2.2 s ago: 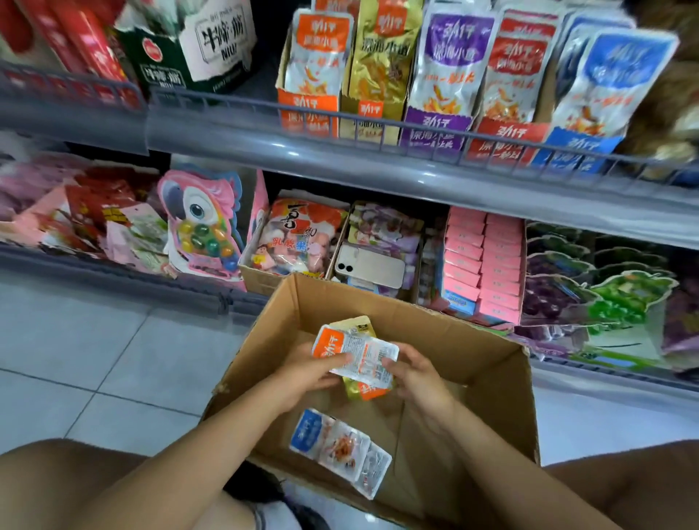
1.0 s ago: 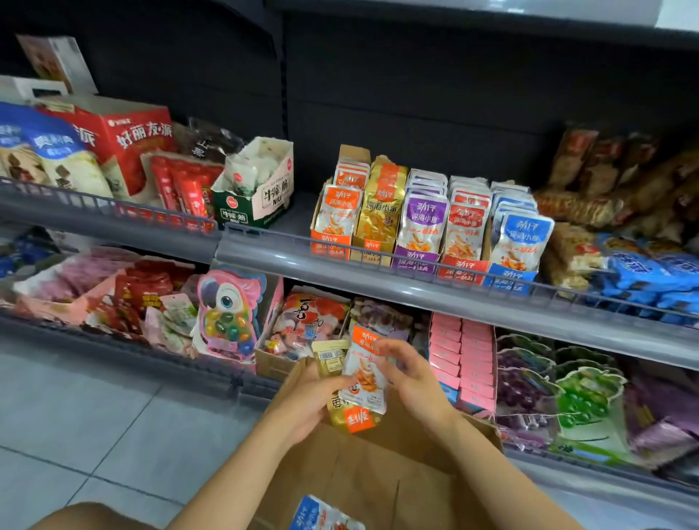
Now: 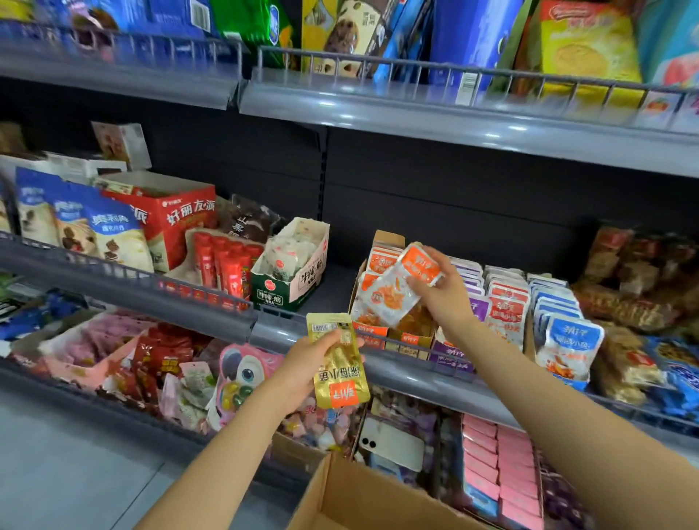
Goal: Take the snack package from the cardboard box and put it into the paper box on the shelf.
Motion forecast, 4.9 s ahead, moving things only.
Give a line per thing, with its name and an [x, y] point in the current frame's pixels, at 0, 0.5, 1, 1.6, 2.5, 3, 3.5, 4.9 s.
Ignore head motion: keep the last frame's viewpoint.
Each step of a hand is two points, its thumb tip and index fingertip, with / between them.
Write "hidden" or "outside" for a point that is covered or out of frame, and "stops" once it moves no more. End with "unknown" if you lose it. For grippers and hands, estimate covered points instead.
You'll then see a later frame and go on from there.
orange and white snack packet: [400, 284] [374, 302] stops
gold snack packet: [337, 360] [334, 338] [375, 359] [417, 323] [412, 304] stops
left hand: [344, 330]/[359, 337] [334, 310]/[338, 310] [406, 293]/[394, 317] [396, 306]/[400, 304] [400, 336]/[399, 310] [409, 356]/[404, 324] outside/[366, 515] outside
right hand: [409, 277]/[423, 249] [385, 275]/[388, 262] [382, 344]/[372, 339] [445, 331]/[437, 327] [417, 287]/[417, 271] [434, 284]/[435, 260] outside/[420, 516] outside

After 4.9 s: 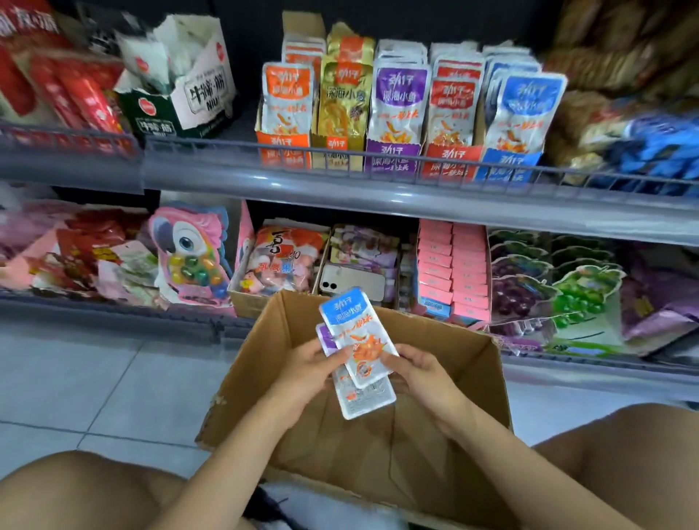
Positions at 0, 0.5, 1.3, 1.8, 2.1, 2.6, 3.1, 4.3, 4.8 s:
blue and white snack packet: [358, 335] [406, 307] [513, 149] [522, 118] [532, 109] [524, 112] stops
purple and white snack packet: [355, 377] [359, 315] [430, 203] [441, 178] [442, 164] [434, 103] [403, 110] [398, 119] [398, 119]
left hand: [353, 350]/[353, 343] [389, 298]/[386, 288] [469, 189]/[465, 182] [467, 158]/[463, 152] [470, 137]/[451, 135] [455, 132]/[437, 69] [375, 90]/[385, 87] [273, 121]/[260, 90] [278, 120]/[271, 92]
right hand: [379, 354]/[371, 355] [414, 293]/[423, 262] [534, 138]/[536, 96] [536, 103]/[538, 60] [533, 60]/[544, 17] [446, 80]/[458, 77] [421, 60]/[424, 28] [267, 82]/[277, 51] [273, 113]/[287, 79]

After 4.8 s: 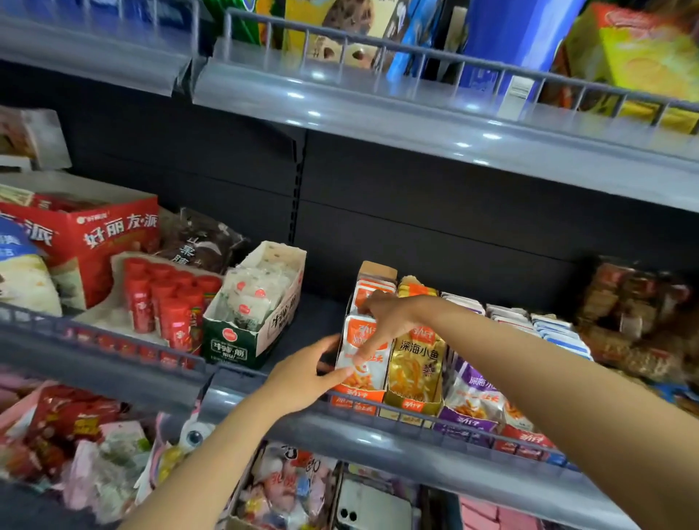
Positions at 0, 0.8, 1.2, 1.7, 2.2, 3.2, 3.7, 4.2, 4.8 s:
gold snack packet: [416, 364] [416, 364] [416, 364] [416, 364] [417, 354] [415, 354] [417, 353] stops
left hand: [357, 369]/[348, 329] [357, 374]/[349, 325] [350, 375]/[348, 321] [351, 370]/[348, 318] [422, 389]/[424, 369] [416, 401]/[408, 397] [420, 399]/[414, 385] [499, 409]/[480, 355] [491, 402]/[473, 336]
right hand: [351, 358]/[357, 308] [352, 362]/[354, 310] [356, 348]/[355, 283] [356, 345]/[359, 287] [415, 355]/[412, 302] [403, 355]/[392, 290] [411, 338]/[408, 282] [512, 350]/[502, 332] [488, 396]/[489, 327]

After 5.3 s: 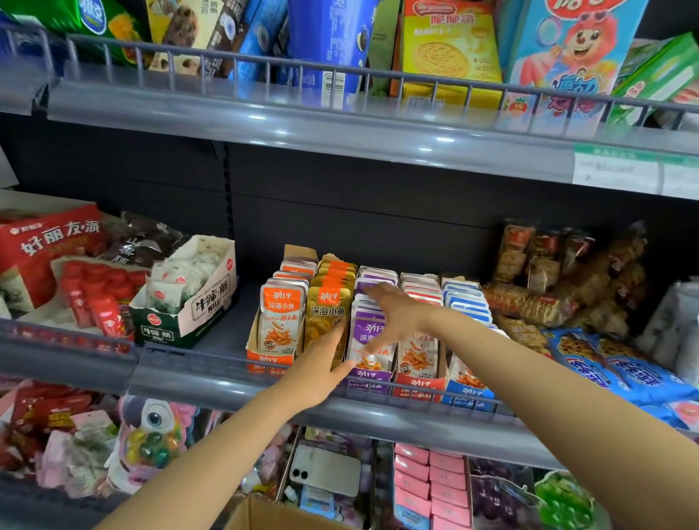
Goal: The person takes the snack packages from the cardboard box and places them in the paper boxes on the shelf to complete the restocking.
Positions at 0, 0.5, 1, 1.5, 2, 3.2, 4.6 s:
left hand: [361, 357]/[354, 309] [353, 353]/[346, 323] [361, 371]/[356, 368] [373, 352]/[364, 313] [350, 351]/[331, 305] [424, 380]/[425, 371] [436, 380]/[437, 364]
right hand: [360, 346]/[362, 284] [368, 348]/[363, 287] [364, 346]/[358, 285] [363, 343]/[382, 290] [361, 339]/[376, 292] [413, 343]/[408, 281] [430, 296]/[432, 263]

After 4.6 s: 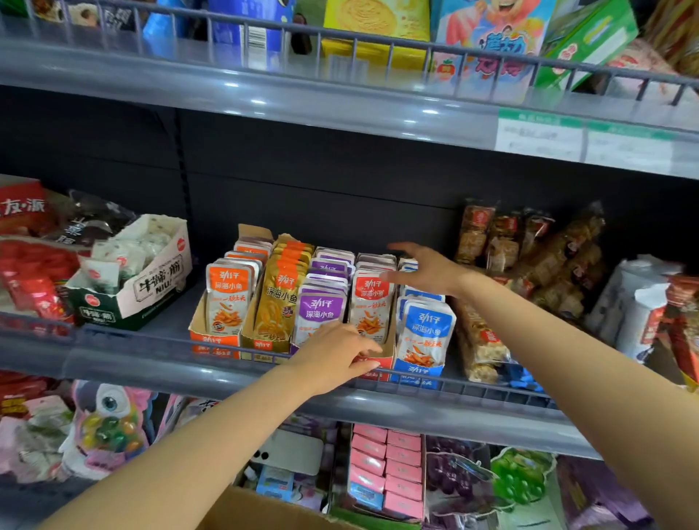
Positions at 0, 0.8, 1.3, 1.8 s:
left hand: [379, 359]/[384, 343] [405, 362]/[406, 359] [420, 345]/[402, 288] [428, 340]/[420, 288]
right hand: [379, 275]/[386, 242] [419, 352]/[415, 291] [421, 338]/[450, 273] [418, 333]/[433, 277]

